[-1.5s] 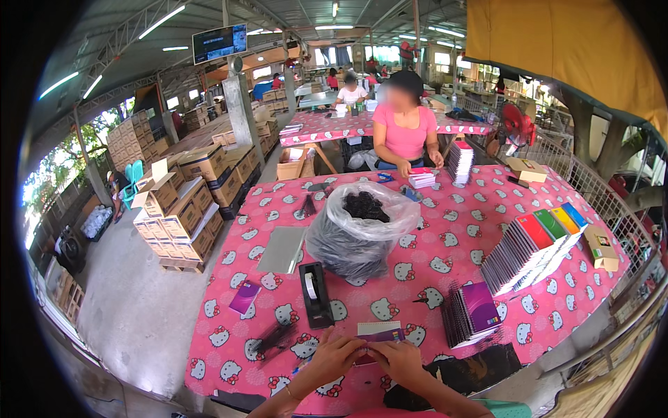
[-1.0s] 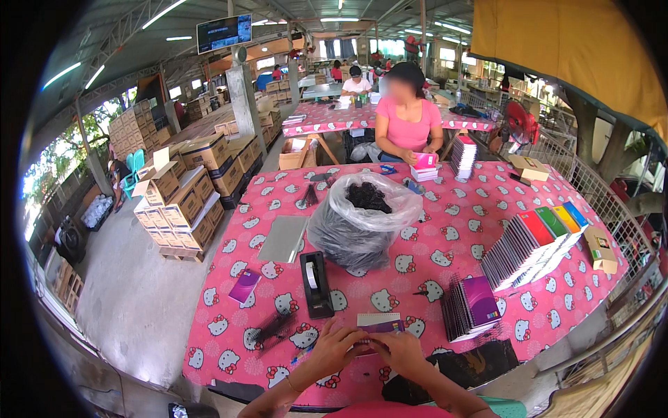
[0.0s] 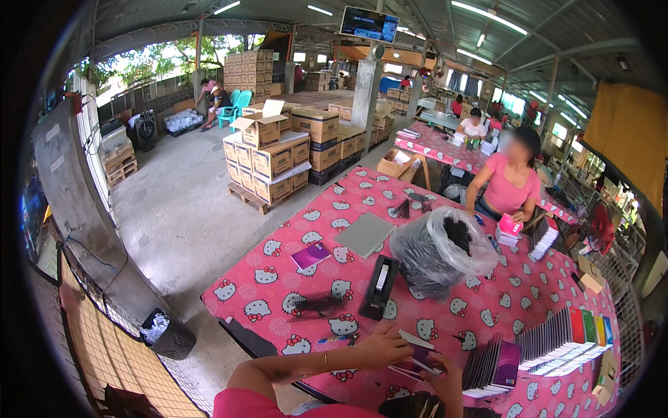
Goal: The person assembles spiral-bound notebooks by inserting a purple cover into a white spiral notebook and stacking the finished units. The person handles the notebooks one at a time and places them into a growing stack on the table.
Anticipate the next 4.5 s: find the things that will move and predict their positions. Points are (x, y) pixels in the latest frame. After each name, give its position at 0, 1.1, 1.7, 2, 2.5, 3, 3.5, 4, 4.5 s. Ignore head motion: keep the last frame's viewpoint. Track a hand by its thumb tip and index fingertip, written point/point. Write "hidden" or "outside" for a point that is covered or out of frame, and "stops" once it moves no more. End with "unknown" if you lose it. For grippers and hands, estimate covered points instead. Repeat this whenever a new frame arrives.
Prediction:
left hand: (408, 360)/(408, 353) (411, 371)/(420, 343) (405, 376)/(416, 355) (418, 382)/(431, 356) (422, 373)/(433, 361) (427, 367)/(434, 355) (429, 362)/(433, 355) (425, 367)/(432, 358) (427, 367)/(434, 357)
right hand: (422, 371)/(429, 356) (415, 363)/(417, 352) (412, 361)/(415, 350) (419, 362)/(422, 351) (420, 367)/(423, 357) (422, 367)/(425, 359) (420, 368)/(424, 360) (437, 370)/(437, 367) (436, 370)/(438, 367)

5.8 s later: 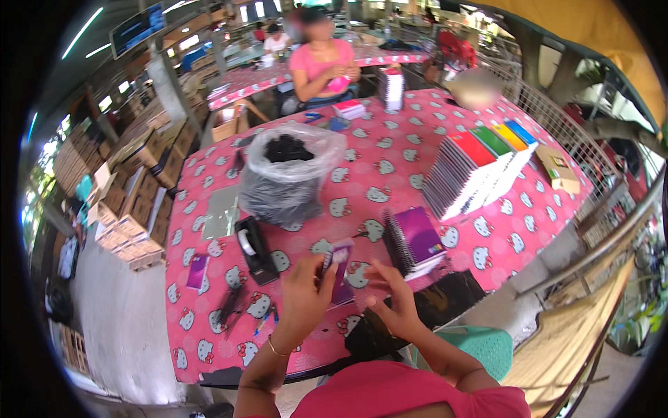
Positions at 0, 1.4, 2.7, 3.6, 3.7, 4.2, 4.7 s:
purple spiral notebook: (336, 265) (419, 228) (426, 234) stops
purple spiral notebook: (342, 293) (328, 289) (334, 282) stops
left hand: (345, 276)/(341, 262) (335, 308)/(333, 295) (246, 310)/(241, 301) (321, 301)/(323, 281) stops
right hand: (364, 300)/(370, 265) (398, 261)/(399, 244) (342, 287)/(335, 278) (340, 292)/(334, 280) stops

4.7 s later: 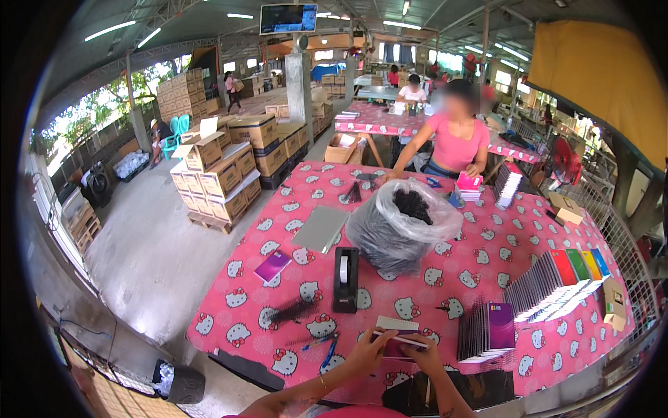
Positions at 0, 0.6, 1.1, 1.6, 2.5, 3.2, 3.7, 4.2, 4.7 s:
purple spiral notebook: (401, 341) (397, 342) (417, 330) (416, 330) (398, 338) (398, 339) (399, 337) (400, 333) (410, 338)
black spiral coil: (303, 343) (326, 330) (345, 320) (354, 319) (360, 326) (365, 327) (368, 325) (373, 311) (372, 315)
left hand: (380, 348)/(395, 332) (364, 334)/(367, 322) (352, 318)/(356, 315) (355, 323)/(354, 317) (366, 332)/(366, 325) (370, 329)/(372, 324) (376, 331)/(377, 324) (388, 351)/(381, 320) (398, 351)/(394, 316)
right hand: (401, 349)/(400, 338) (399, 349)/(398, 338) (425, 340)/(427, 326) (417, 345)/(413, 333) (401, 346)/(399, 334) (402, 347)/(399, 336) (398, 345)/(395, 334) (402, 340)/(402, 327) (405, 342)/(404, 332)

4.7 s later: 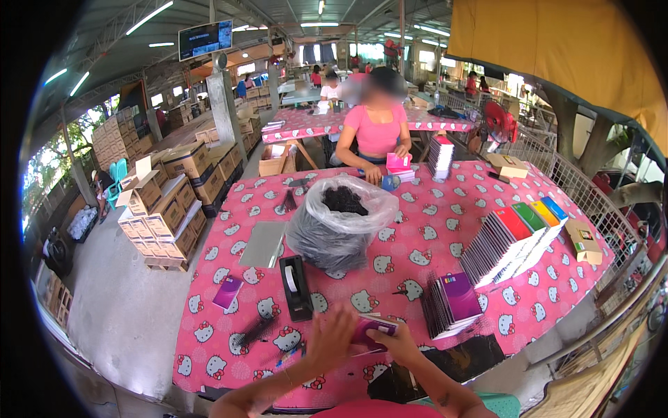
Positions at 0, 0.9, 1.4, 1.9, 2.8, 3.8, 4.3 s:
purple spiral notebook: (372, 330) (368, 333) (367, 334) (370, 331) (381, 333) (461, 297) (459, 298)
black spiral coil: (329, 317) (329, 325) (327, 327) (333, 326) (344, 323) hidden hidden
left hand: (364, 345)/(349, 313) (383, 354)/(364, 317) (377, 347)/(368, 323) (373, 333)/(371, 326) (381, 349)/(390, 337) (431, 323)/(440, 313) (362, 356)/(368, 342)
right hand: (367, 336)/(363, 326) (364, 343)/(358, 332) (364, 341)/(359, 330) (369, 336)/(367, 326) (398, 346)/(398, 341) (467, 327)/(481, 294) (382, 356)/(385, 329)

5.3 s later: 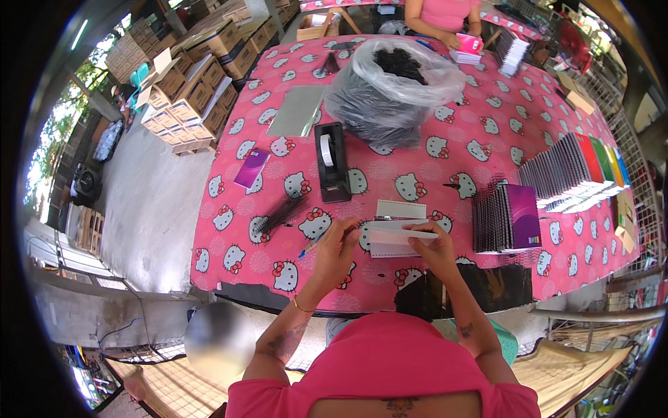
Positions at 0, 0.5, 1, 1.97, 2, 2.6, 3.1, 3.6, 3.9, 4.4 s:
purple spiral notebook: (400, 233) (445, 218) (409, 227) (417, 239) (417, 233) (413, 227) (412, 231) (419, 228) stops
loose purple cover sheet: hidden (380, 191) (392, 243) stops
left hand: (354, 232)/(350, 221) (350, 232)/(360, 223) (367, 233)/(366, 217) (386, 232)/(387, 216) (389, 231)/(391, 212) (387, 210)/(385, 210) (384, 215)/(378, 224) (392, 222)/(389, 213) (394, 223)/(391, 203) (383, 221)/(382, 217)
right hand: (410, 240)/(411, 230) (451, 226)/(458, 220) (414, 236)/(418, 228) (420, 239)/(423, 231) (423, 238)/(426, 230) (427, 230)/(432, 226) (428, 233)/(431, 224) (432, 233)/(436, 225) (422, 239)/(427, 231) (425, 241)/(427, 232)

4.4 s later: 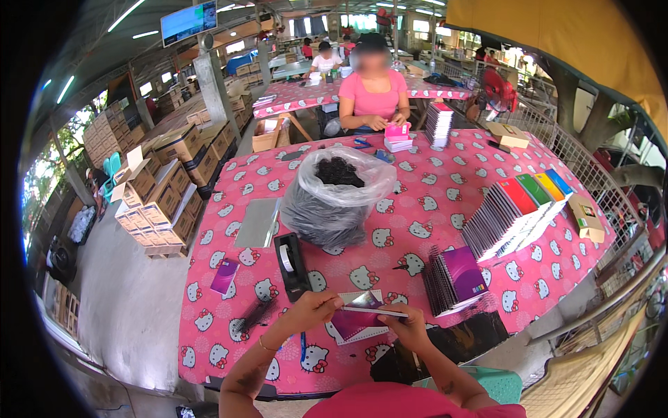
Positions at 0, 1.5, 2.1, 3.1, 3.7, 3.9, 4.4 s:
purple spiral notebook: (372, 311) (375, 315) (372, 315) (367, 312) (365, 311) (360, 313) (356, 311)
black spiral coil: (336, 306) hidden (355, 305) hidden hidden (339, 308) (340, 304)
left hand: (341, 309)/(340, 306) (369, 320)/(367, 303) (386, 340)/(366, 304) (364, 331)/(362, 309) (365, 329)/(358, 303) (374, 342)/(361, 313) (378, 338)/(367, 309)
right hand: (381, 318)/(381, 310) (376, 317)/(376, 310) (374, 317)/(376, 309) (365, 326)/(361, 313) (360, 324)/(356, 314) stops

